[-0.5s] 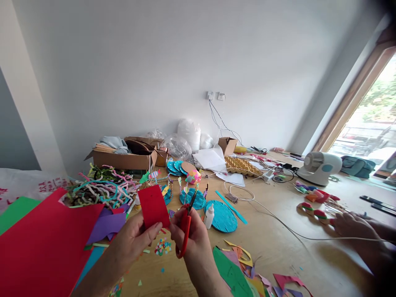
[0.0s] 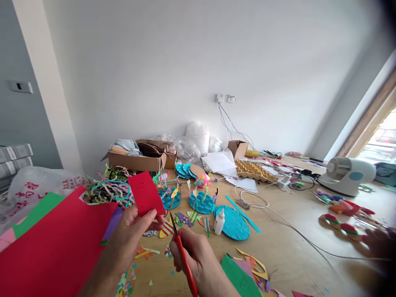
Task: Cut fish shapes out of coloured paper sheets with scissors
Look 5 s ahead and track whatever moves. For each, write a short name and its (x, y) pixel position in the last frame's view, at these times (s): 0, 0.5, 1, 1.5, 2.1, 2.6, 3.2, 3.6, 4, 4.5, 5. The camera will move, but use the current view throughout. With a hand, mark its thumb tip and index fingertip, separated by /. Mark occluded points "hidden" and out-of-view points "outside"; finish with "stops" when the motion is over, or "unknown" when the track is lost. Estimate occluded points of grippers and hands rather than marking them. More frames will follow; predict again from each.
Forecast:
small red paper piece: (147, 195) (152, 197) (153, 198) (153, 198) (153, 198) (154, 199) (155, 201) (157, 203) stops
left hand: (158, 209)/(157, 215) (164, 213)/(164, 215) (166, 213)/(165, 215) (167, 213)/(166, 215) (165, 213)/(166, 214) (165, 214)/(167, 217) (163, 217)/(164, 221) (165, 220)/(168, 222) (163, 220)/(170, 222) (160, 216)/(166, 219) (161, 217)/(165, 224)
right hand: (171, 242)/(178, 256) (168, 247)/(176, 261) (169, 249)/(177, 262) (169, 248)/(178, 262) (169, 249)/(179, 261) (168, 249)/(181, 264) (168, 252)/(182, 265) stops

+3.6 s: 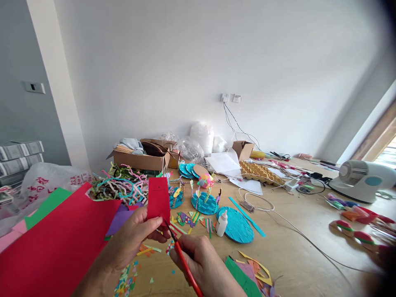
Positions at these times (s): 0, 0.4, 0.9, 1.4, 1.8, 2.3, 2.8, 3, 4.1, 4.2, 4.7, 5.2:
small red paper piece: (158, 200) (158, 201) (159, 201) (160, 203) (161, 202) (161, 205) (161, 204) (161, 204) (161, 206) (160, 208) (156, 208) (156, 209)
red-handled scissors: (181, 254) (180, 254) (181, 253) (180, 254) (180, 253) (180, 254) (179, 253) (179, 253) (179, 252) (179, 255) (177, 253) (180, 244)
left hand: (166, 218)/(169, 220) (164, 218)/(171, 220) (162, 214)/(167, 217) (163, 215)/(166, 222) (163, 213)/(167, 217) (164, 215)/(166, 220) (164, 214)/(167, 218) (165, 213)/(166, 219) (165, 213)/(168, 216) (164, 211)/(168, 208) (165, 210)/(159, 213) (170, 211)/(164, 216)
right hand: (170, 250)/(181, 264) (169, 253)/(182, 266) (169, 249)/(182, 264) (170, 251)/(181, 264) (169, 251)/(181, 265) (168, 251)/(181, 264) (169, 250)/(181, 264) (170, 250)/(182, 263) (168, 252)/(184, 263) (169, 253)/(183, 264) (169, 252)/(179, 264) (168, 238)/(166, 260)

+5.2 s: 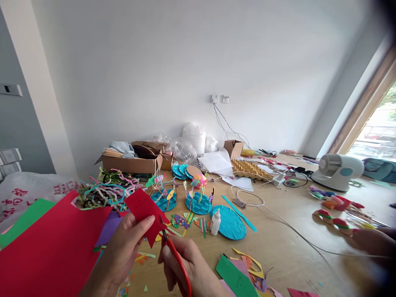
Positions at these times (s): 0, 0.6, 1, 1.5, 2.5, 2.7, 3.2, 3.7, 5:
left hand: (160, 215)/(155, 221) (164, 217)/(160, 229) (164, 218)/(153, 232) (163, 218)/(155, 229) (162, 219)/(156, 230) (162, 219)/(156, 233) (160, 217)/(155, 229) (160, 218)/(152, 230) (159, 221)/(152, 233)

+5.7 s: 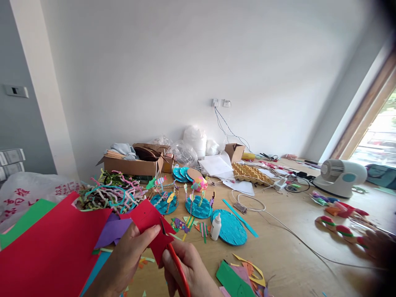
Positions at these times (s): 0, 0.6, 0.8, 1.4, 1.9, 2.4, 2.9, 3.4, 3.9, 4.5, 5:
small red paper piece: (153, 225) (153, 225) (152, 225) (153, 227) (155, 226) (175, 212) (181, 211) (170, 219) (162, 227) stops
red-handled scissors: (173, 252) (173, 252) (173, 252) (174, 253) (176, 251) (196, 242) (204, 246) (194, 252) (186, 256) stops
left hand: (161, 225)/(155, 236) (162, 224)/(157, 234) (162, 224)/(157, 234) (163, 226)/(162, 235) (165, 225)/(165, 230) (169, 201)/(176, 202) (146, 197)/(149, 207) (149, 212)/(158, 216) (170, 213)/(167, 217) (174, 216)/(168, 222) (168, 215)/(166, 216)
right hand: (161, 246)/(161, 268) (161, 245)/(161, 268) (162, 246)/(162, 268) (161, 246)/(162, 268) (165, 245)/(165, 267) (185, 234)/(179, 256) (191, 237)/(186, 261) (181, 244)/(177, 270) (176, 249)/(170, 271) stops

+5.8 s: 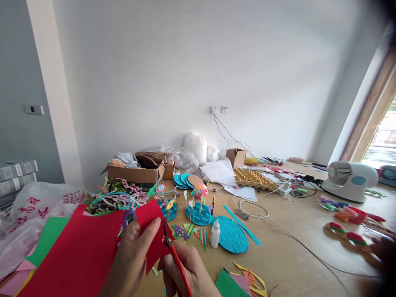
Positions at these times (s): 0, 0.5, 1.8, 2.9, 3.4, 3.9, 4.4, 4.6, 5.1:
small red paper piece: (154, 233) (155, 233) (153, 235) (153, 236) (152, 237) (153, 242) (148, 242) stops
right hand: (167, 251)/(161, 270) (164, 250)/(161, 271) (165, 251)/(160, 272) (164, 250)/(151, 274) (159, 250)/(152, 276) (161, 252)/(160, 271) (156, 255)/(167, 277) stops

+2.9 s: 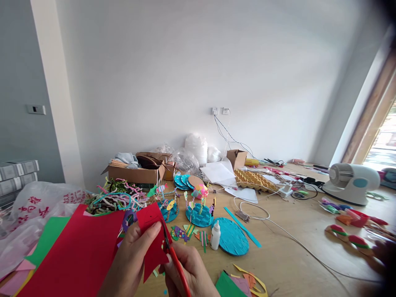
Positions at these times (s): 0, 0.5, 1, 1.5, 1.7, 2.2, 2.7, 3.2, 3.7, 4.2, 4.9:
small red paper piece: (154, 237) (153, 237) (153, 243) (149, 243) (149, 242) (150, 240) (151, 241) (151, 240) (151, 244) (151, 245) (152, 248)
left hand: (162, 222)/(158, 226) (160, 221)/(158, 225) (160, 221)/(158, 227) (161, 223)/(155, 234) (161, 224)/(156, 232) (160, 222)/(158, 227) (161, 221)/(160, 227) (160, 221)/(158, 229) stops
right hand: (164, 251)/(152, 275) (160, 251)/(152, 277) (162, 253)/(161, 273) (157, 256)/(167, 278) (156, 257)/(168, 278) (155, 256)/(169, 276) (156, 255)/(169, 277) (157, 255)/(169, 275) (159, 253)/(166, 274) (160, 253)/(170, 275) (161, 250)/(164, 276)

